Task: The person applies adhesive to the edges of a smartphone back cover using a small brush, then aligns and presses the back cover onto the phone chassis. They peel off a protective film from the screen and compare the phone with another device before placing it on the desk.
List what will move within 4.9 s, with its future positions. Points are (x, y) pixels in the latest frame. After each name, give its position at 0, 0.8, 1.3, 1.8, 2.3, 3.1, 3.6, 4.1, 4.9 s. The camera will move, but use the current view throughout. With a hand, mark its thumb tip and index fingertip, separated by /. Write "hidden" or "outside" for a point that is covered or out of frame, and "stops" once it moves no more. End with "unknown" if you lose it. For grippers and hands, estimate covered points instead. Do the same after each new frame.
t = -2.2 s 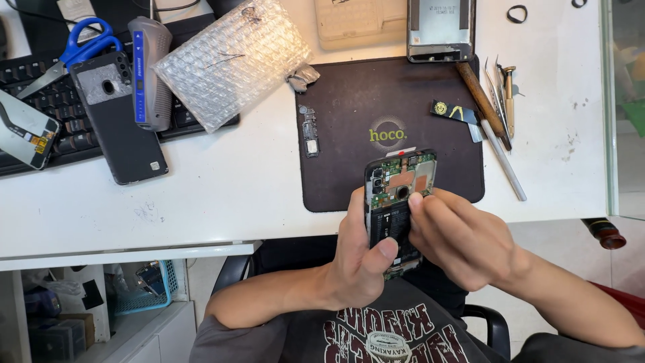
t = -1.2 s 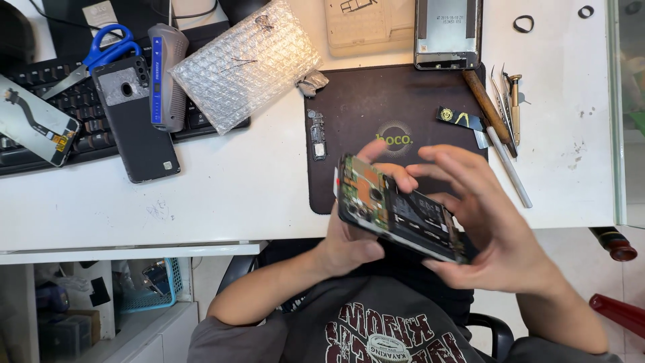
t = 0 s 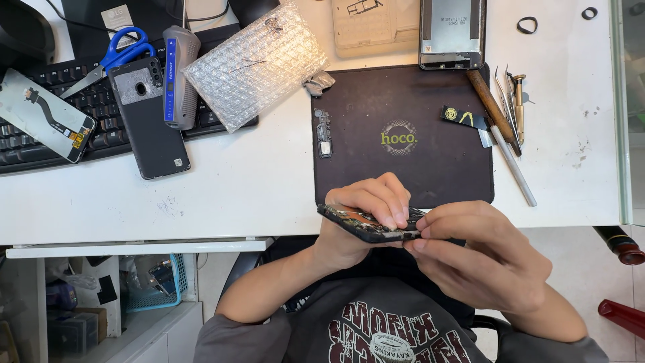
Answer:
smartphone chassis with printed screen film: (393, 224) (387, 228) (389, 227) (389, 227) (389, 225) (364, 138) (394, 121) (393, 118) (381, 132)
left hand: (399, 248)/(390, 229) (400, 244)/(394, 235) (405, 245)/(397, 231) (405, 246)/(398, 229) (406, 246)/(399, 226) (343, 127)/(362, 112) (349, 82)/(395, 78) (346, 83)/(430, 95) (330, 88)/(426, 118)
right hand: (408, 243)/(423, 235) (409, 246)/(423, 241) (414, 236)/(426, 235) (414, 235)/(426, 233) (415, 231)/(425, 230) (412, 171)/(405, 142) (426, 159)/(420, 138) (420, 156)/(417, 126) (442, 129)/(443, 120)

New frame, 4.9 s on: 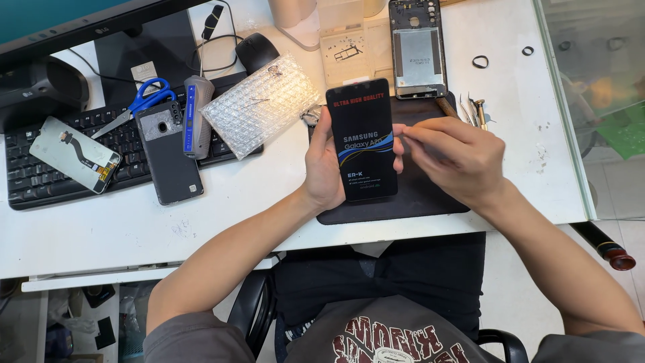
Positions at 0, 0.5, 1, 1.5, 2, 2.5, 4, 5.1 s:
left hand: (322, 108)/(398, 127) (326, 114)/(397, 127) (324, 117)/(398, 131) (322, 115)/(399, 128) (324, 113)/(398, 131) (332, 115)/(396, 135) (333, 118)/(401, 134) (338, 120)/(395, 138)
right hand: (412, 137)/(411, 127) (401, 138)/(410, 134) (400, 138)/(414, 138) (405, 141)/(417, 139) (409, 133)/(412, 133) (401, 139)/(408, 138) (403, 139)/(417, 140) (400, 141)/(408, 137)

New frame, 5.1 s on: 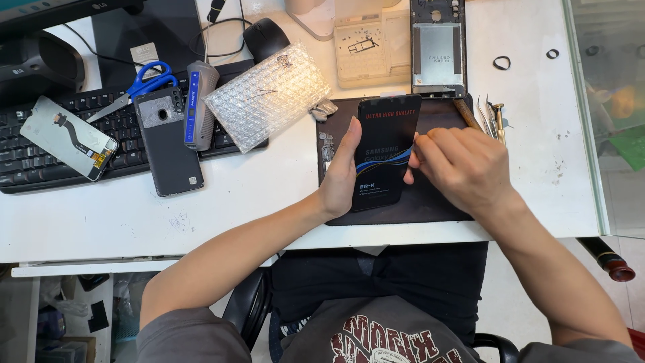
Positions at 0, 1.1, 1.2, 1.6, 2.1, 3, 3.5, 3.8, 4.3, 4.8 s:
left hand: (352, 120)/(410, 142) (350, 120)/(413, 141) (350, 121)/(413, 142) (342, 115)/(411, 133) (344, 117)/(409, 136) (339, 117)/(411, 141) (338, 117)/(411, 134) (332, 116)/(410, 132) (339, 122)/(413, 144) (345, 125)/(412, 146)
right hand: (414, 145)/(423, 141) (419, 143)/(425, 143) (418, 142)/(426, 143) (421, 140)/(428, 138) (419, 147)/(420, 143) (421, 148)/(427, 143) (430, 144)/(440, 146) (433, 144)/(436, 141) (420, 149)/(423, 145) (413, 149)/(425, 149)

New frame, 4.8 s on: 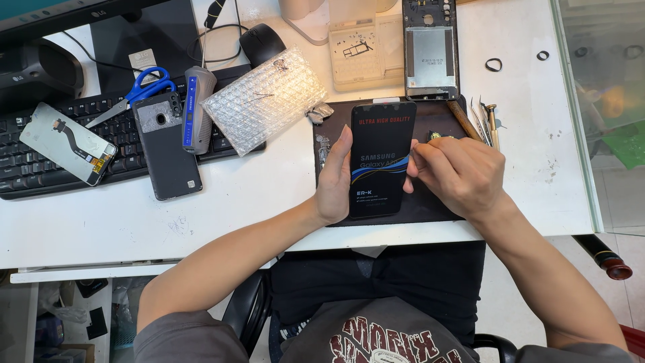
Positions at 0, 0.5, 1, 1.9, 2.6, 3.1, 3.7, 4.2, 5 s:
smartphone chassis with printed screen film: (381, 159) (377, 159) (377, 156) (392, 159) (405, 155) (429, 159) (457, 152) stops
left hand: (342, 126)/(409, 145) (339, 123)/(412, 141) (338, 120)/(396, 137) (373, 185)/(365, 152) (393, 196)/(370, 153) (376, 187)/(342, 133) (420, 265)/(412, 201) (432, 289)/(424, 218) (412, 237)/(380, 170)
right hand: (410, 149)/(422, 149) (428, 144)/(435, 145) (418, 158)/(415, 144) (412, 166)/(402, 156) (426, 168)/(420, 155) (450, 170)/(443, 156) (477, 163)/(467, 154) (481, 165)/(470, 154) (476, 163)/(468, 152)

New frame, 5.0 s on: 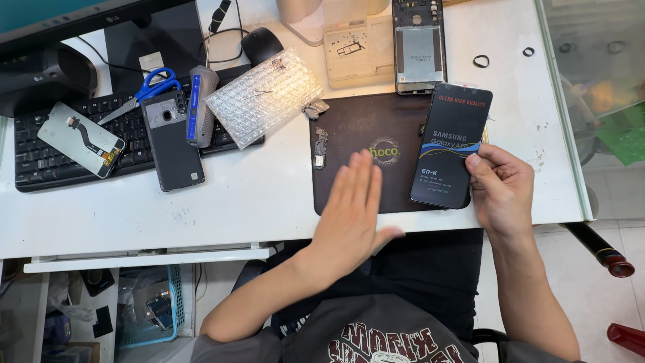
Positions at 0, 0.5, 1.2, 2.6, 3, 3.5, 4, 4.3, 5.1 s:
smartphone chassis with printed screen film: (450, 145) (444, 151) (394, 143) (427, 138) (417, 152) (400, 151) (394, 155) (393, 157) (400, 156)
left hand: (407, 230)/(375, 164) (395, 245)/(382, 177) (373, 143)/(384, 129) (325, 140)/(323, 160) (364, 167)/(359, 145) (362, 157)/(354, 151) (359, 149)/(355, 142) (357, 153)/(357, 143) (346, 156)/(356, 140)
right hand: (471, 158)/(464, 147) (463, 162)/(457, 150) (415, 153)/(407, 146) (461, 156)/(417, 139) (454, 156)/(403, 153) (431, 159)/(388, 152) (423, 167)/(379, 157) (424, 169)/(380, 158) (432, 161)/(388, 158)

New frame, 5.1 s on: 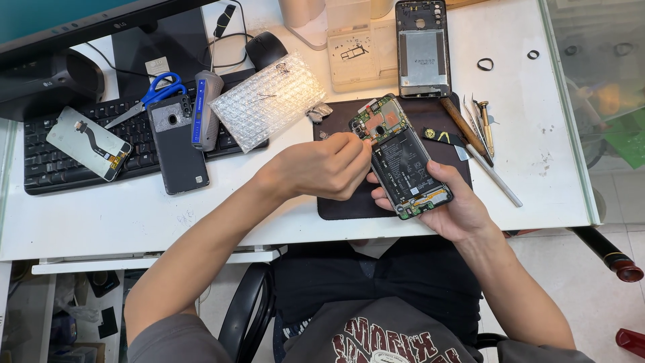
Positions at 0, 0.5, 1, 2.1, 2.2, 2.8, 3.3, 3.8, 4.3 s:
smartphone chassis with printed screen film: (400, 156) (402, 159) (400, 160) (395, 160) (382, 163) (358, 165) (391, 154) (376, 110) (374, 111)
left hand: (347, 156)/(357, 141) (352, 153)/(356, 144) (339, 48)/(333, 47) (398, 194)/(373, 134) (394, 195)/(383, 133) (313, 142)/(391, 132) (367, 161)/(395, 156) (349, 108)/(374, 107) (366, 122)/(377, 114)
right hand: (431, 160)/(389, 159) (430, 162)/(386, 160) (432, 164)/(387, 163) (416, 189)/(387, 164) (387, 209)/(391, 156) (357, 233)/(401, 153) (375, 194)/(426, 131) (401, 134)/(401, 88) (401, 126)/(393, 103)

